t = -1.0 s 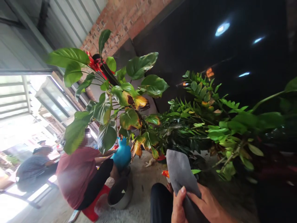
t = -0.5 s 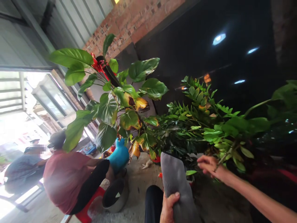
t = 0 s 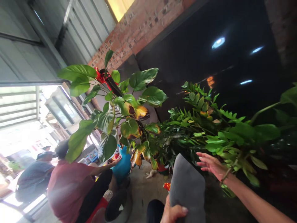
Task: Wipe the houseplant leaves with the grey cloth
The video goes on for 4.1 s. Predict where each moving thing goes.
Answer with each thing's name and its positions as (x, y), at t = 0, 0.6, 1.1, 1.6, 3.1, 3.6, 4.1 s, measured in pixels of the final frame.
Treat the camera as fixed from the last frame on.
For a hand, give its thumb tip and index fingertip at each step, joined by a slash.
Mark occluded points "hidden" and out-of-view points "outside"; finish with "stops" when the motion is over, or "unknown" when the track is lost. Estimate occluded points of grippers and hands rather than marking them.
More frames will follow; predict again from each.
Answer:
grey cloth: (188, 189) (183, 175) (185, 176) (184, 175) (189, 181) (188, 184) (190, 188)
left hand: (183, 199)/(181, 185) (181, 161)/(182, 156) (186, 165)/(187, 158) (186, 163)/(187, 158) (188, 175)/(191, 170) (189, 174)/(191, 170) (188, 184)/(191, 179)
right hand: (197, 158)/(196, 155) (205, 156)/(200, 160) (207, 157)/(202, 159) (209, 158)/(203, 161) unknown

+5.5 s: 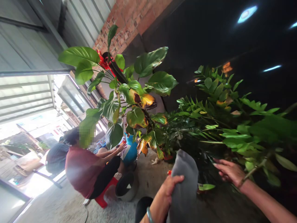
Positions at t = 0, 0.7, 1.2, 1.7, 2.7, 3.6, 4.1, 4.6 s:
grey cloth: (184, 186) (167, 182) (177, 188) (176, 180) (175, 173) (190, 171) (192, 171) (192, 170)
left hand: (180, 175)/(181, 174) (167, 167)/(169, 167) (177, 176)/(178, 177) (175, 162)/(175, 163) (168, 152)/(171, 153) (193, 157)/(191, 156) (194, 158)/(193, 156) (192, 162)/(192, 158)
right hand: (211, 166)/(213, 161) (211, 165)/(215, 165) (209, 165)/(214, 165) (210, 164)/(213, 159) (212, 163)/(213, 158) (218, 158)/(213, 157) (217, 154)/(210, 158) (216, 154)/(211, 159)

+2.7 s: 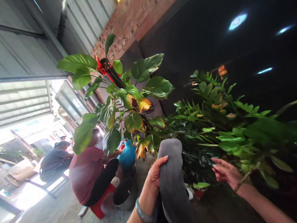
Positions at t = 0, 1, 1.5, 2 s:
grey cloth: (173, 178) (188, 176) (190, 176) (190, 175)
left hand: (166, 156)/(169, 158) (191, 161)/(189, 160) (192, 162)/(191, 160) (190, 166)/(190, 162)
right hand: (210, 166)/(211, 161) (216, 161)/(211, 160) (215, 157)/(209, 161) (215, 157)/(209, 163)

